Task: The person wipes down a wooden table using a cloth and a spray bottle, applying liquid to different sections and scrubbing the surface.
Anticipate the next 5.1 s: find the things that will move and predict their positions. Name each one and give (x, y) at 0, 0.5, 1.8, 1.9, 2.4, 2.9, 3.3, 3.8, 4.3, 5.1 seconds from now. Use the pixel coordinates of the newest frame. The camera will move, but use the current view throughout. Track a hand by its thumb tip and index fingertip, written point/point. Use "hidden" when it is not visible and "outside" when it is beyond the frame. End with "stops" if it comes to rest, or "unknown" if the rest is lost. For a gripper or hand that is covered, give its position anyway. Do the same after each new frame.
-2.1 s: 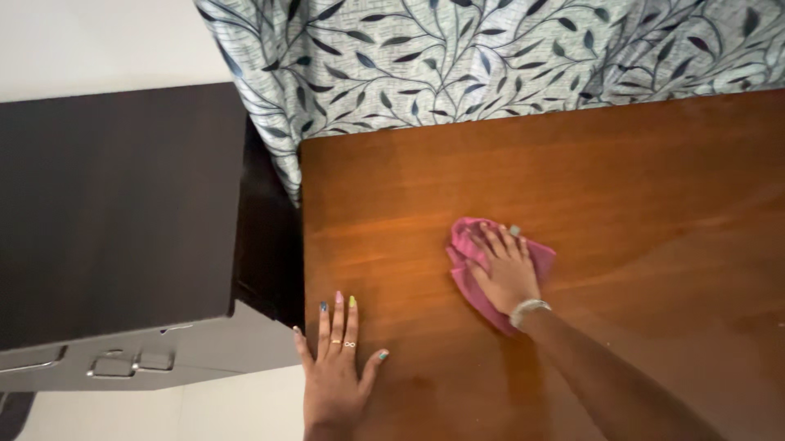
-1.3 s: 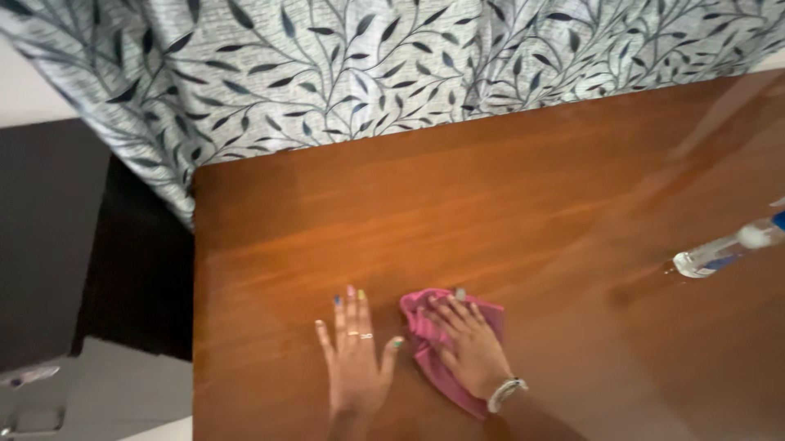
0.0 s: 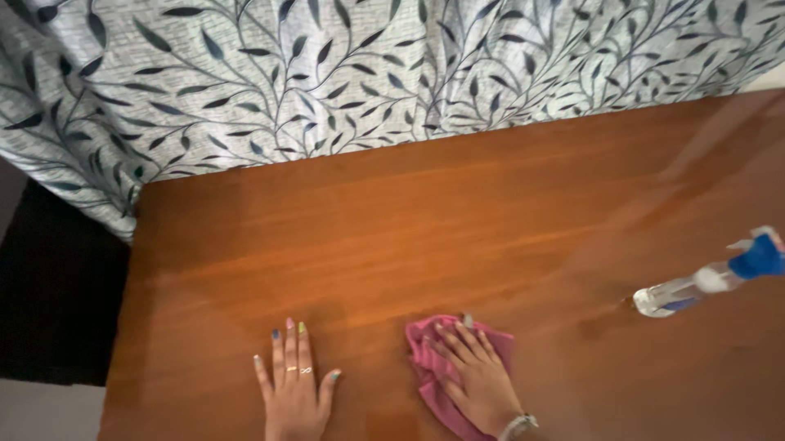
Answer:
pink cleaning cloth: (460, 370) (531, 306) (546, 342) (558, 342) (528, 278) (522, 218) (528, 208) (417, 219) (254, 263) (230, 321)
left hand: (335, 367)/(296, 327) (424, 347)/(384, 309) (419, 341)/(389, 305) (420, 344)/(390, 311) (399, 315)/(385, 271) (405, 317)/(386, 282) (411, 316)/(392, 281) (369, 309)/(347, 278) (185, 359)/(141, 320) (208, 359)/(171, 321)
right hand: (443, 379)/(431, 337) (511, 300)/(514, 269) (526, 357)/(526, 318) (528, 356)/(535, 318) (497, 273)/(521, 236) (491, 214)/(511, 181) (502, 191)/(527, 176) (393, 206)/(420, 188) (221, 263)/(241, 228) (213, 339)/(199, 298)

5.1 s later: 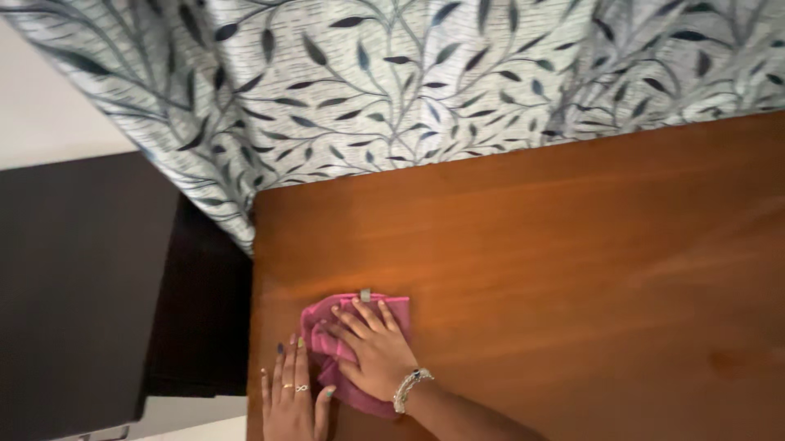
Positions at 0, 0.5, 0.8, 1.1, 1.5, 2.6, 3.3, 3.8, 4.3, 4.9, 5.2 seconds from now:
pink cleaning cloth: (356, 348) (494, 358) (558, 377) (618, 367) (658, 329) (667, 415) outside (642, 420) (511, 386) outside outside
left hand: (333, 385)/(298, 344) (488, 370)/(464, 328) (552, 379)/(534, 335) (614, 364)/(595, 322) (657, 322)/(637, 283) (651, 411)/(626, 372) outside/(614, 432) (629, 421)/(614, 367) (489, 384)/(465, 346) outside outside/(481, 421)
right hand: (340, 366)/(326, 322) (478, 372)/(470, 327) (548, 389)/(536, 342) (609, 370)/(597, 329) (650, 329)/(638, 293) (637, 411)/(640, 364) outside/(614, 431) (622, 417)/(615, 372) (484, 390)/(477, 343) outside/(485, 440) outside/(502, 422)

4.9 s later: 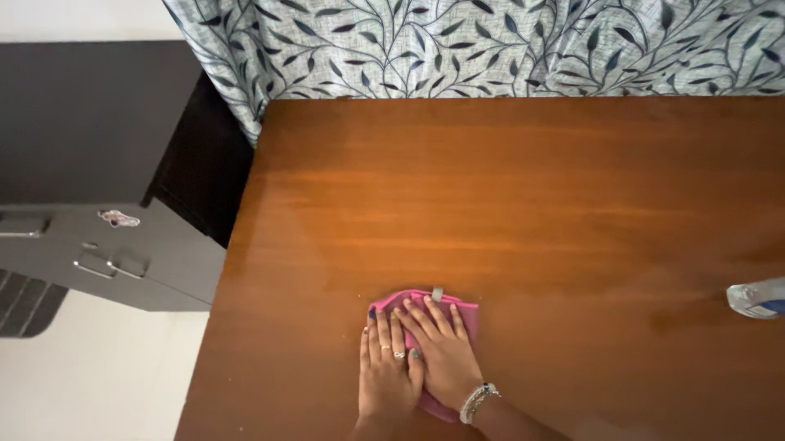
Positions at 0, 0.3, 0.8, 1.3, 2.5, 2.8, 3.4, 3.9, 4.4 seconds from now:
pink cleaning cloth: (426, 348) (445, 341) (426, 308) (318, 291) (364, 335) (352, 306) (292, 277) (261, 325) (279, 394)
left hand: (413, 351)/(390, 315) (430, 341)/(408, 304) (411, 300)/(402, 265) (304, 290)/(294, 261) (356, 332)/(331, 302) (344, 300)/(330, 266) (278, 279)/(270, 251) (246, 332)/(236, 306) (269, 397)/(250, 362)
right hand: (412, 351)/(402, 309) (429, 340)/(420, 300) (405, 302)/(409, 263) (293, 291)/(295, 257) (347, 338)/(337, 302) (338, 304)/(339, 270) (267, 281)/(267, 248) (236, 331)/(229, 295) (260, 400)/(257, 360)

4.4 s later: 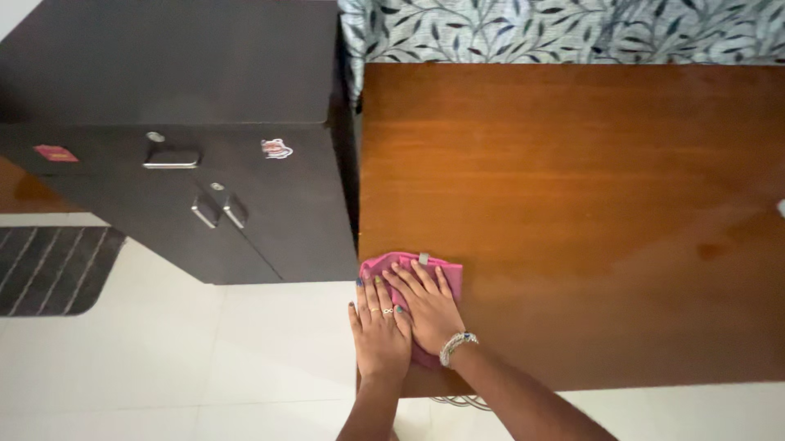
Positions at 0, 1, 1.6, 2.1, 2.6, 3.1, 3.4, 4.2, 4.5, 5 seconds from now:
pink cleaning cloth: (411, 304) (412, 228) (472, 282) (560, 241) (544, 234) (651, 286) (654, 246) (762, 312) (741, 259) (671, 246)
left hand: (398, 309)/(376, 279) (389, 237)/(365, 210) (448, 255)/(429, 225) (490, 249)/(465, 221) (493, 249)/(470, 218) (579, 261)/(557, 227) (586, 265)/(560, 234) (604, 273)/(585, 240) (604, 269)/(585, 234) (616, 266)/(593, 230)
right hand: (395, 308)/(388, 273) (385, 239)/(388, 198) (457, 298)/(444, 265) (539, 244)/(536, 209) (524, 243)/(520, 210) (631, 286)/(625, 250) (629, 243)/(630, 214) (745, 306)/(746, 271) (714, 247)/(727, 220) (647, 239)/(651, 215)

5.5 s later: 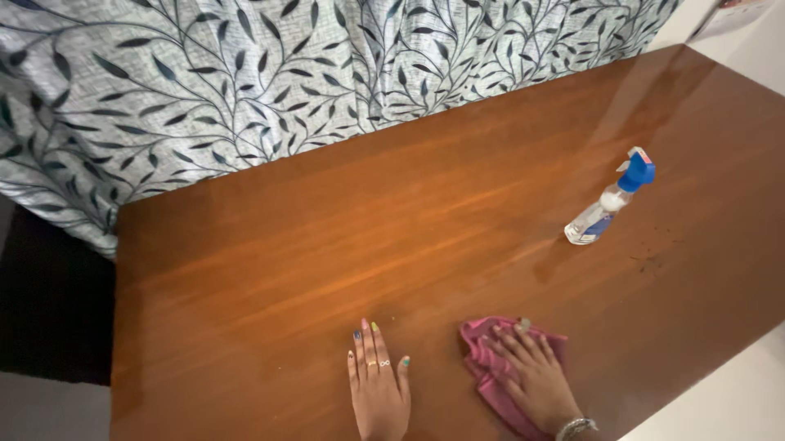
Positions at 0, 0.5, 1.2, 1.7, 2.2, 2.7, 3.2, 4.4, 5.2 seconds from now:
pink cleaning cloth: (513, 371) (497, 317) (455, 221) (374, 194) (276, 244) (354, 276) (385, 196) (230, 284) (402, 254)
left hand: (401, 356)/(370, 326) (350, 330)/(328, 302) (355, 334)/(333, 313) (346, 328)/(341, 315) (338, 321)/(334, 311) (358, 338)/(323, 307) (355, 324)/(322, 305) (359, 333)/(333, 311) (341, 327)/(305, 295)
right hand: (498, 373)/(490, 336) (474, 315)/(472, 279) (439, 221)/(438, 193) (354, 193)/(355, 170) (253, 255)/(244, 231) (341, 283)/(327, 261) (363, 196)/(367, 173) (220, 300)/(202, 281) (379, 256)/(384, 229)

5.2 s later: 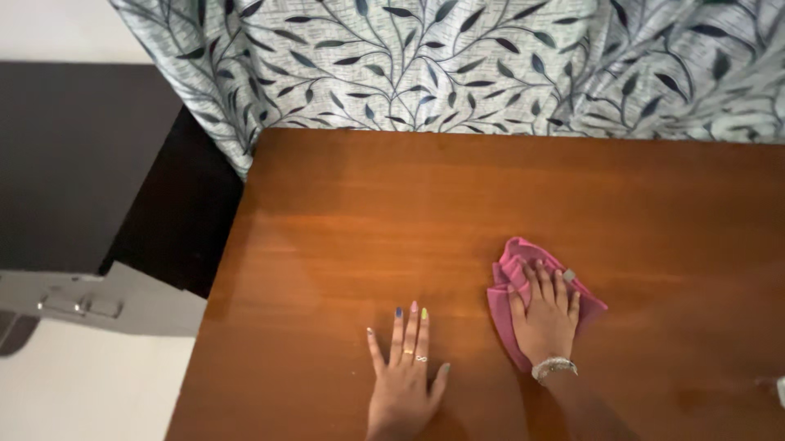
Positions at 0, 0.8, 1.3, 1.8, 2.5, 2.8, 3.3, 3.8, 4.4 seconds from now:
pink cleaning cloth: (540, 303) (361, 331) (259, 386) (398, 427) (605, 440) outside (465, 428) (309, 390) outside
left hand: (446, 365)/(421, 313) (269, 393)/(244, 357) (237, 414)/(207, 382) (385, 419)/(365, 379) (595, 421)/(577, 375) (582, 432)/(565, 388) (393, 427)/(376, 384) outside/(180, 437) outside
right hand: (510, 292)/(527, 263) (331, 328)/(348, 290) (238, 400)/(239, 347) (381, 439)/(373, 394) outside/(584, 401) outside/(579, 397) (428, 432)/(444, 384) (279, 406)/(290, 356) outside/(314, 420)

